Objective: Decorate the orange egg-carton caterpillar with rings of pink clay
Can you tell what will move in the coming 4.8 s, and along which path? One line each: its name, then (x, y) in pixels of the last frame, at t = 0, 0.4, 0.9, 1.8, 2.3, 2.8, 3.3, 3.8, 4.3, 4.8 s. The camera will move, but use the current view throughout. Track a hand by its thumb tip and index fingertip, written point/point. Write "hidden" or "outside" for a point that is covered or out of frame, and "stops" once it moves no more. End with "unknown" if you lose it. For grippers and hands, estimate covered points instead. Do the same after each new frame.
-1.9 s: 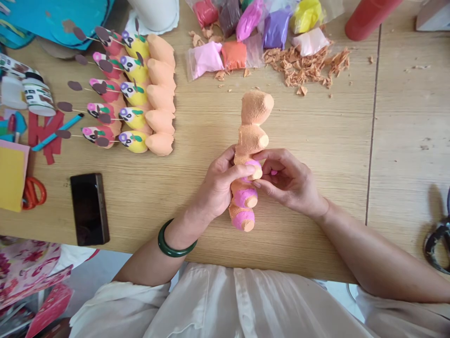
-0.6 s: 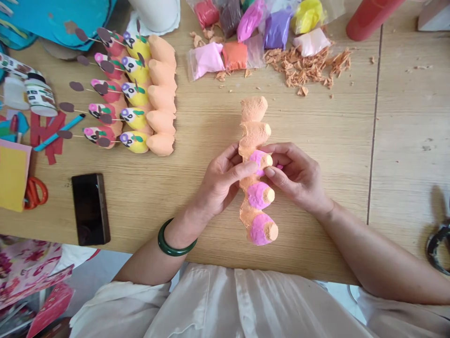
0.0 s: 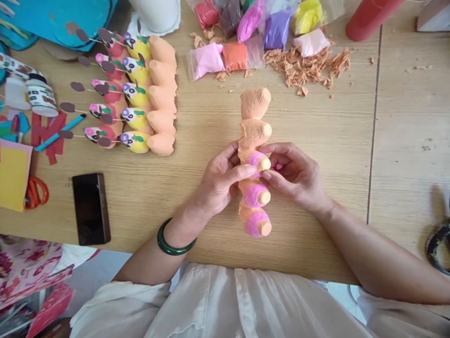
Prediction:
orange egg-carton caterpillar with pink rings: (255, 163) (256, 162) (257, 161) (251, 160) (250, 162) (251, 179) stops
small piece of pink clay: (278, 166) (279, 167) (281, 165) (279, 159) (279, 156) (284, 148) (269, 164) (264, 170) stops
left hand: (262, 165)/(258, 153) (260, 158)/(256, 145) (259, 155)/(253, 139) (251, 148)/(246, 136) (250, 152)/(250, 142) (244, 154)/(249, 139) (262, 170)/(267, 157) (262, 173)/(267, 166) stops
right hand: (258, 174)/(258, 157) (259, 175)/(258, 156) (263, 167)/(263, 147) (268, 157)/(264, 150) (263, 157)/(266, 152) (282, 149)/(279, 141) (275, 164)/(267, 164) (267, 172)/(261, 172) (267, 170)/(263, 179) (266, 171)/(264, 182)

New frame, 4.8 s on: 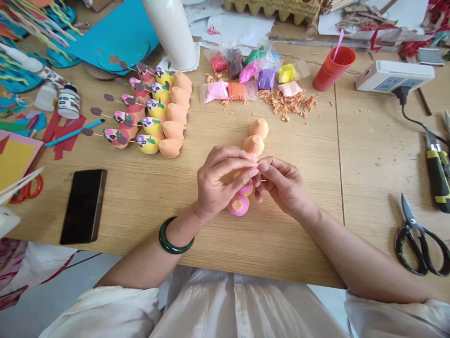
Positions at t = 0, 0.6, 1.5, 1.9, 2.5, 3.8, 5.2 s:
small piece of pink clay: (256, 164) (255, 167) (255, 167) (255, 166) (270, 170) hidden hidden
left hand: (256, 169)/(258, 165) (259, 171)/(262, 160) (257, 170)/(260, 162) (257, 169)/(260, 164) (252, 161)/(252, 155) (257, 162)/(245, 163) (261, 163)/(253, 166)
right hand: (258, 162)/(256, 176) (260, 160)/(256, 176) (259, 160)/(255, 175) (259, 160)/(256, 176) (262, 158)/(261, 163) (263, 156)/(265, 162) (253, 169)/(258, 171)

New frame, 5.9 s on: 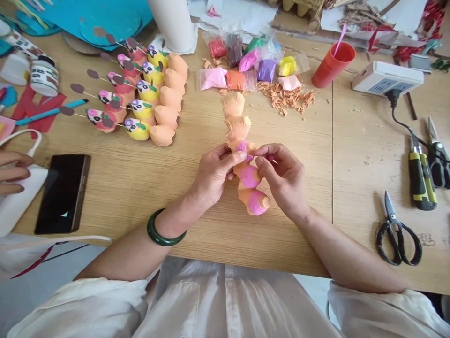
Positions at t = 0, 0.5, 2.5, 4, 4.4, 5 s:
orange egg-carton caterpillar with pink rings: (244, 154) (243, 153) (252, 155) (253, 155) (252, 160) (257, 155)
left hand: (252, 151)/(244, 153) (252, 150)/(246, 154) (256, 158)/(250, 127) (249, 145)/(248, 131) (251, 144)/(248, 156) (257, 159)/(256, 134)

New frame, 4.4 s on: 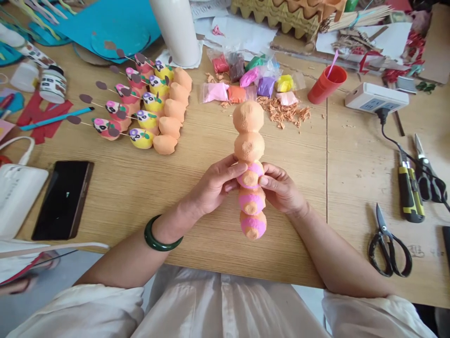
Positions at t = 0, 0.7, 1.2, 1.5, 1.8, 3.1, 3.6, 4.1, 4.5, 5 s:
left hand: (250, 159)/(246, 168) (255, 172)/(254, 147) (251, 175)/(246, 140) (254, 175)/(248, 143) (254, 176)/(249, 144) (251, 172)/(249, 143) (251, 168)/(250, 143) (250, 176)/(248, 139) (249, 178)/(249, 143) (252, 173)/(248, 151)

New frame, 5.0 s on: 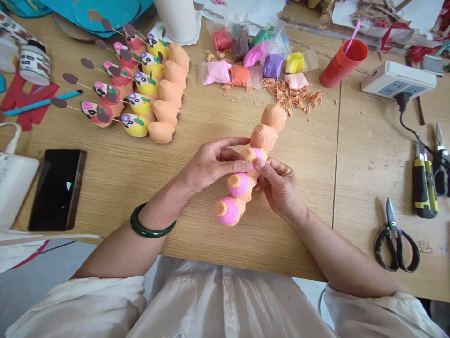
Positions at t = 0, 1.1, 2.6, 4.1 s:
orange egg-carton caterpillar with pink rings: (254, 161) (254, 160) (253, 162) (241, 169)
left hand: (257, 165)/(253, 141) (255, 161)/(255, 141) (259, 164)/(257, 153) (257, 160)/(264, 145)
right hand: (255, 157)/(260, 179) (257, 160)/(260, 186) (261, 162)/(262, 180) (257, 161)/(265, 138)

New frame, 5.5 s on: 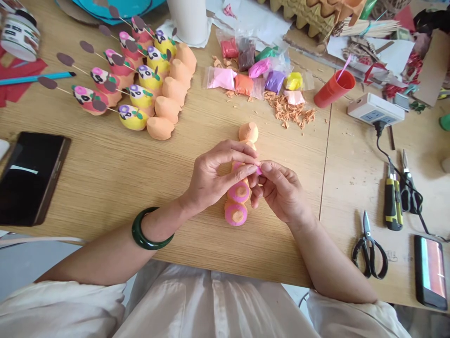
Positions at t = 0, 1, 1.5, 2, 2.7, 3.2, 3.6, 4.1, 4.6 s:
orange egg-carton caterpillar with pink rings: (242, 173) (242, 173) (242, 173) (242, 173) (242, 173) (242, 173) (242, 173) (248, 169) (250, 165)
thin pink clay strip: hidden hidden hidden (245, 149) (255, 158) (257, 157) (253, 163) (259, 161) (254, 166)
left hand: (262, 167)/(258, 168) (260, 167)/(257, 170) (257, 168)/(256, 169) (253, 159)/(248, 151) (246, 168)/(267, 161) (242, 165)/(266, 160) (245, 154)/(236, 150) (253, 169)/(252, 145) (259, 164)/(264, 149)
right hand: (261, 161)/(256, 179) (259, 162)/(254, 178) (261, 161)/(254, 178) (263, 160)/(262, 160) (260, 161)/(262, 174) (260, 160)/(260, 168) stops

